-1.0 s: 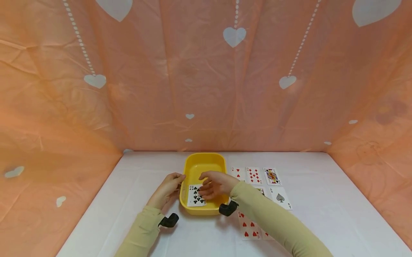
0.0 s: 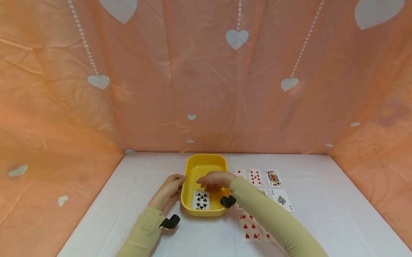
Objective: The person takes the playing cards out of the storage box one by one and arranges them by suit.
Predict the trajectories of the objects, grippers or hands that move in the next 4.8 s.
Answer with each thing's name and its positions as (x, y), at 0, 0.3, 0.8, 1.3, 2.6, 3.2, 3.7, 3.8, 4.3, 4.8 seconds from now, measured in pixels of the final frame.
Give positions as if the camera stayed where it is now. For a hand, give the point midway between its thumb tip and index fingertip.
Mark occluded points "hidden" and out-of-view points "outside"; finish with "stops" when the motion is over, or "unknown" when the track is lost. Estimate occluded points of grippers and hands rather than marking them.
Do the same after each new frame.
nine of clubs playing card: (202, 200) (201, 199) (202, 195) (223, 177) hidden (294, 178) stops
right hand: (197, 187) (199, 193) (200, 189) (221, 167) unknown

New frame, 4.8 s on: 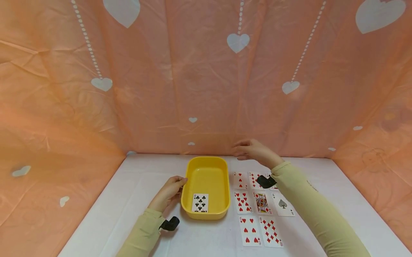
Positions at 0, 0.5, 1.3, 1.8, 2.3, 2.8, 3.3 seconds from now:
eight of clubs playing card: (200, 203) (200, 203) (200, 203) (201, 202) (203, 201) (205, 194) hidden
right hand: (232, 148) (201, 168) (196, 184) (196, 187) (201, 193) (204, 185) unknown

